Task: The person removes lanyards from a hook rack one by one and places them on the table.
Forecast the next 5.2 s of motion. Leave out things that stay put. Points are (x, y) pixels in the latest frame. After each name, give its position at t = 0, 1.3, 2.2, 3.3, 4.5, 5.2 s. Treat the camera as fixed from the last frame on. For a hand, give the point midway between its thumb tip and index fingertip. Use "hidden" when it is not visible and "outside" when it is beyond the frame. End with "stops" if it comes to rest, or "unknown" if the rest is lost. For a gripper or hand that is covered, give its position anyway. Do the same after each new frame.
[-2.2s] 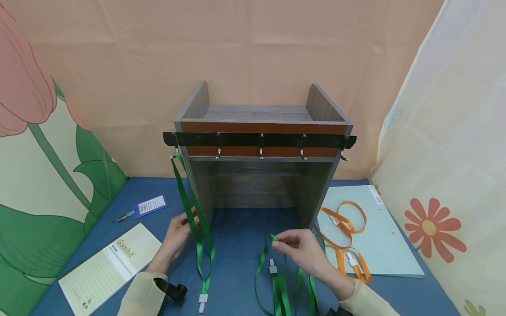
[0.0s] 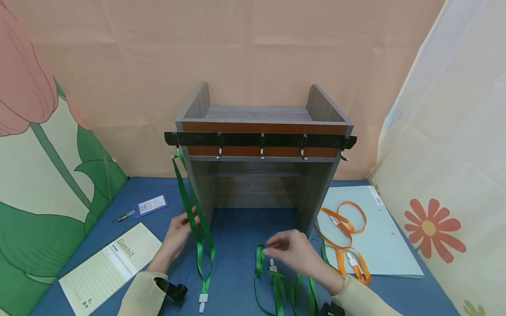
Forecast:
green lanyard with white clip: (198, 230) (198, 230) (201, 229) (218, 213) (244, 207) (241, 243)
right hand: (261, 249) (188, 175) (176, 165) (202, 152) (232, 160) (235, 203)

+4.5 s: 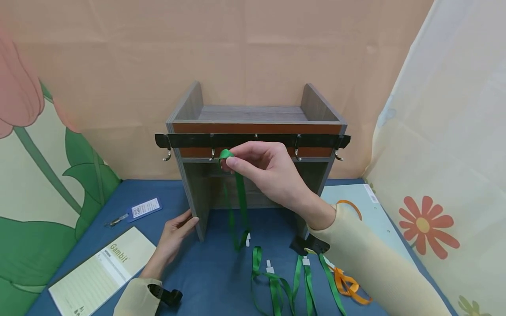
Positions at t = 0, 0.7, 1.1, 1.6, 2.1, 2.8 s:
green lanyard with white clip: (239, 209) (237, 245) (231, 259) (224, 280) (222, 285) (221, 285)
right hand: (225, 162) (229, 206) (228, 217) (225, 243) (222, 255) (219, 278)

